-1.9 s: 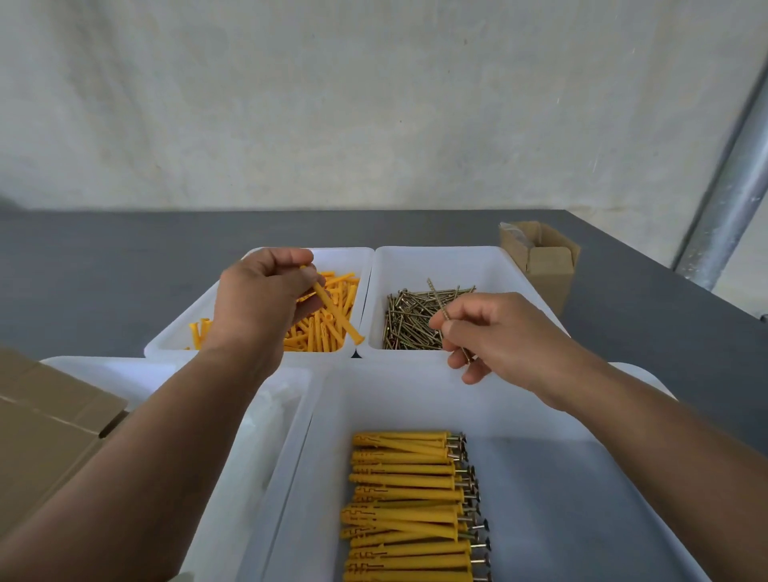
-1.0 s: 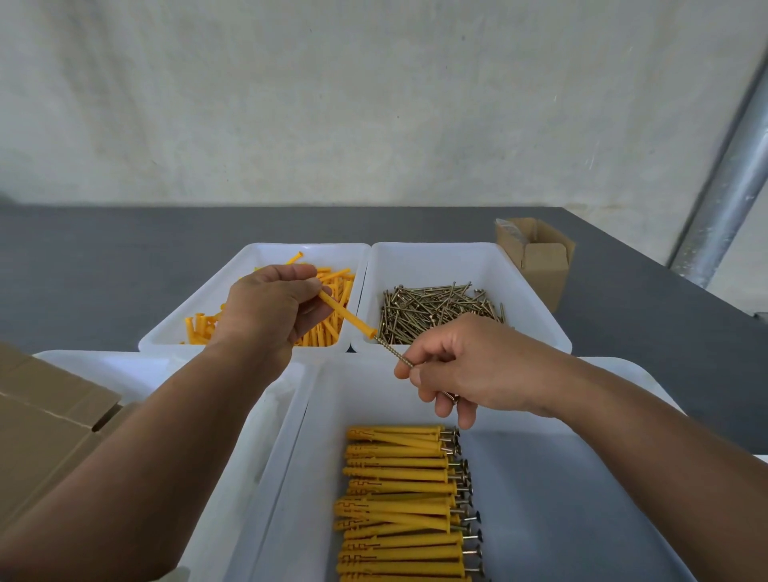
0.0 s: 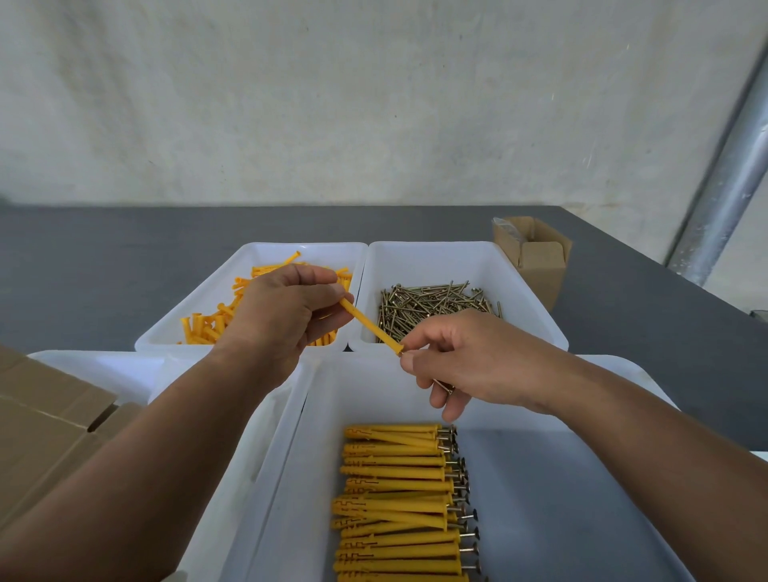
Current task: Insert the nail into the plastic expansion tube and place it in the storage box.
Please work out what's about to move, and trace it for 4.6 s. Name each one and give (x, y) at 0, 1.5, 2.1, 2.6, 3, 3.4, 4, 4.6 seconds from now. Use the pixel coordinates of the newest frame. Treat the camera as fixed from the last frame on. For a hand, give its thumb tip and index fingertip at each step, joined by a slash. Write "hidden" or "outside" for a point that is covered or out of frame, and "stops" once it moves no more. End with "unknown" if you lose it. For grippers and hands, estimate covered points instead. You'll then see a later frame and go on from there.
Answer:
yellow plastic expansion tube: (370, 325) (376, 491) hidden hidden hidden hidden hidden hidden
yellow plastic expansion tube: hidden hidden hidden hidden hidden (286, 297) (351, 309) (340, 308)
metal nail: hidden hidden hidden hidden hidden (426, 272) (437, 305) (403, 340)
left hand: (337, 290)/(338, 281) (310, 312)/(313, 317) (319, 313)/(284, 364) (320, 315)/(281, 364) (315, 309)/(286, 350) (295, 285)/(282, 281) (325, 294)/(317, 288) (326, 295)/(319, 291)
right hand: (400, 356)/(395, 360) (418, 468)/(424, 479) (389, 393)/(408, 407) (391, 298)/(397, 341) (387, 316)/(422, 365) (411, 294)/(407, 282) (436, 317)/(416, 270) (412, 354)/(387, 326)

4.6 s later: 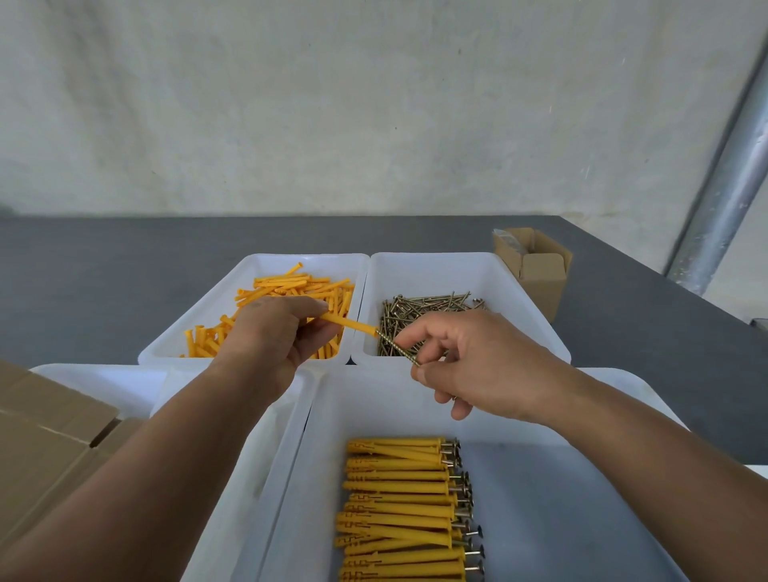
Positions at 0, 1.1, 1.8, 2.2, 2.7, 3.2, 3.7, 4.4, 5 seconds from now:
yellow plastic expansion tube: (342, 322) (366, 334) (389, 345) (391, 349) (388, 417) (386, 488) (382, 493) hidden hidden
left hand: (328, 309)/(322, 305) (345, 309)/(338, 308) (369, 320)/(355, 317) (379, 327)/(364, 325) (367, 314)/(353, 323) (328, 312)/(322, 322) (330, 324)/(309, 356) (348, 332)/(323, 363) (346, 334)/(315, 370)
right hand: (414, 368)/(389, 340) (425, 368)/(395, 343) (406, 369)/(396, 345) (400, 366)/(393, 352) (418, 427)/(412, 434) (425, 480)/(402, 474) (410, 480)/(411, 478) (461, 332)/(479, 336) (436, 346)/(438, 348)

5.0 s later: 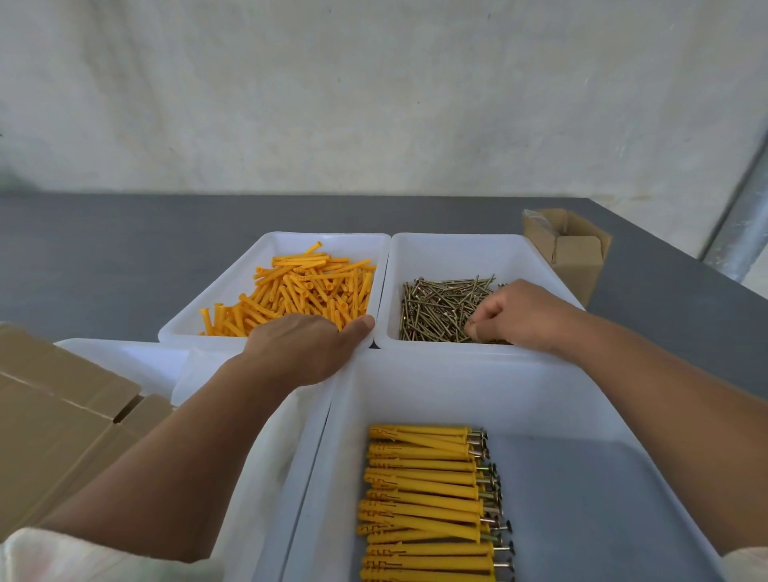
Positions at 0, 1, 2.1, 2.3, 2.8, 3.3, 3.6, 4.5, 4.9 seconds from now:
yellow plastic expansion tube: hidden hidden (360, 293) (366, 298) (382, 309) (405, 326) (411, 327) (411, 396) (411, 420)
metal nail: hidden (495, 305) (449, 351) (447, 354) (446, 355) (479, 384) (478, 378) hidden hidden
left hand: (370, 316)/(336, 352) (331, 311)/(322, 336) (324, 261)/(329, 249) (333, 265)/(335, 254) (351, 276)/(356, 267) (374, 287)/(378, 276) (386, 293)/(388, 283) (366, 295)/(371, 291) (322, 285)/(321, 294)
right hand: (464, 331)/(465, 334) (488, 291)/(468, 293) (444, 349)/(432, 357) (441, 355)/(431, 360) (441, 358)/(431, 363) (435, 351)/(430, 353) (436, 342)/(429, 351) (441, 390)/(436, 405) (439, 407)/(431, 417)

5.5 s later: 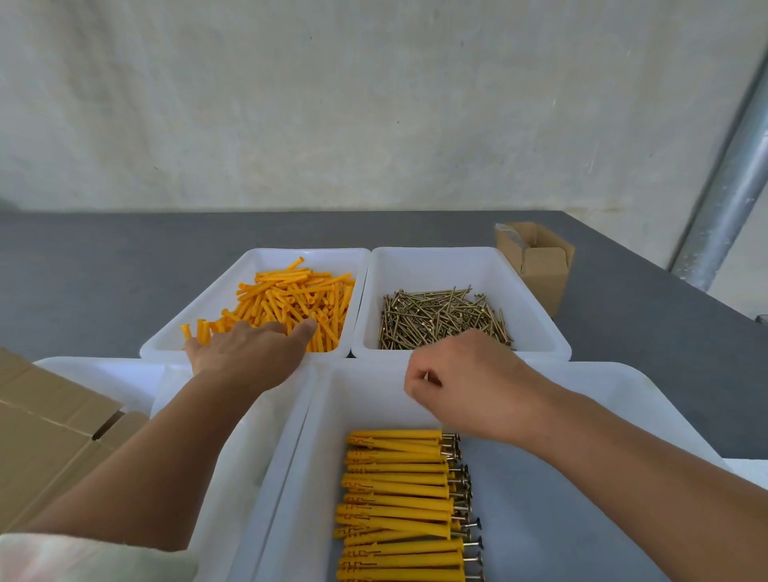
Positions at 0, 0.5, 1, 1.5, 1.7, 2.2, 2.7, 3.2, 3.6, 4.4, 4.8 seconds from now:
metal nail: hidden hidden hidden hidden hidden hidden hidden hidden hidden (455, 278) (426, 303)
left hand: (310, 318)/(284, 334) (311, 326)/(278, 347) (305, 333)/(273, 349) (296, 334)/(266, 360) (298, 327)/(268, 361) (304, 308)/(298, 318) (327, 329)/(291, 329) (315, 327)/(283, 348) (302, 302)/(307, 301) (365, 322)/(368, 305) (348, 321)/(371, 304)
right hand: (411, 372)/(411, 390) (433, 310)/(431, 342) (426, 323)/(449, 367) (438, 323)/(436, 315) (439, 322)/(438, 300) (450, 321)/(443, 287) (449, 323)/(440, 290) (451, 322)/(440, 292) (450, 322)/(441, 291) (456, 293)/(445, 243) (438, 302)/(419, 300)

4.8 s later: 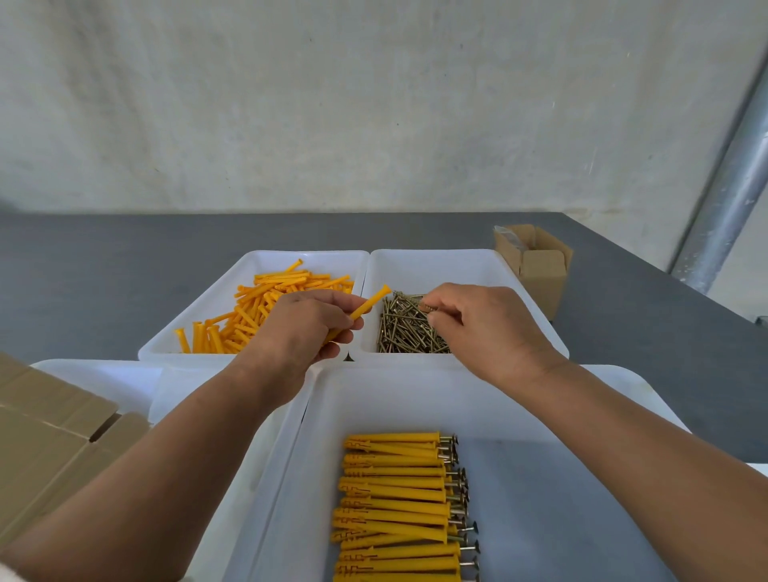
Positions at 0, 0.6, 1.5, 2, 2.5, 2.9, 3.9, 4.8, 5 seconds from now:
yellow plastic expansion tube: (361, 311) (367, 317) (384, 331) (392, 339) (375, 394) (383, 430) hidden hidden hidden
metal nail: (424, 306) (425, 311) (422, 324) hidden hidden hidden hidden hidden hidden
left hand: (345, 324)/(368, 307) (344, 329)/(374, 319) (357, 335)/(384, 321) (364, 343)/(390, 325) (339, 305)/(350, 300) (309, 308)/(314, 316) (309, 327)/(278, 341) (301, 334)/(288, 352) (298, 334)/(285, 352)
right hand: (435, 305)/(417, 304) (438, 304)/(418, 299) (427, 318)/(396, 304) (395, 330)/(381, 322) (410, 382)/(397, 387) (426, 415)/(418, 422) (439, 323)/(454, 328) (450, 346)/(463, 366) (457, 350)/(461, 370)

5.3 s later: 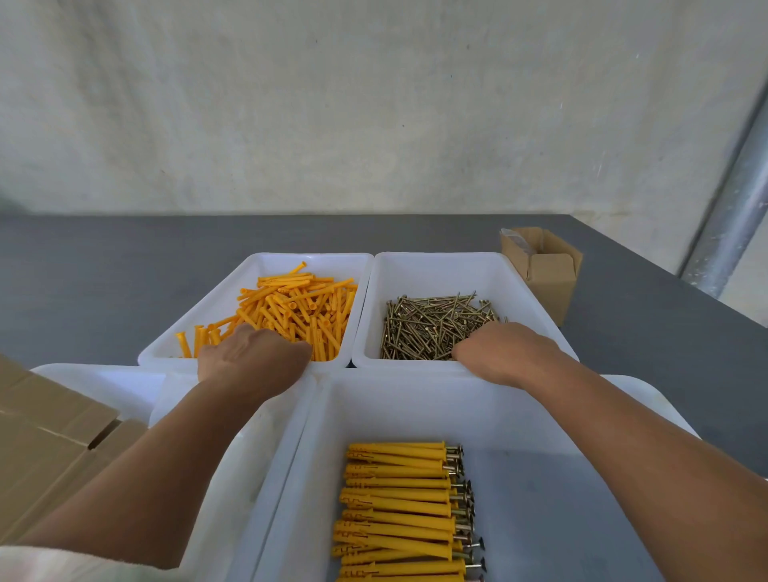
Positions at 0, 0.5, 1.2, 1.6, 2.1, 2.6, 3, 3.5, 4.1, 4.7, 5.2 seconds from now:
yellow plastic expansion tube: hidden hidden (322, 319) (349, 353) (355, 363) (360, 373) (361, 379) (361, 385) (365, 389) (372, 403) (390, 482)
metal nail: hidden hidden hidden (459, 329) (452, 311) (437, 327) (436, 330) (428, 343) (425, 351) hidden hidden
left hand: (295, 341)/(275, 367) (295, 339)/(296, 317) (323, 269)/(324, 272) (363, 302)/(379, 305) (378, 321)/(391, 326) (391, 336)/(404, 342) (396, 343)/(407, 348) (401, 353)/(408, 359) (400, 373)/(406, 356) (393, 360)/(397, 341) (305, 316)/(298, 321)
right hand: (467, 357)/(477, 366) (457, 344)/(481, 361) (495, 335)/(490, 349) (484, 326)/(461, 326) (465, 303)/(445, 302) (449, 313)/(428, 314) (445, 319)/(422, 318) (431, 325)/(414, 326) (416, 347)/(391, 334) (410, 384)/(403, 389) (441, 455)/(440, 454)

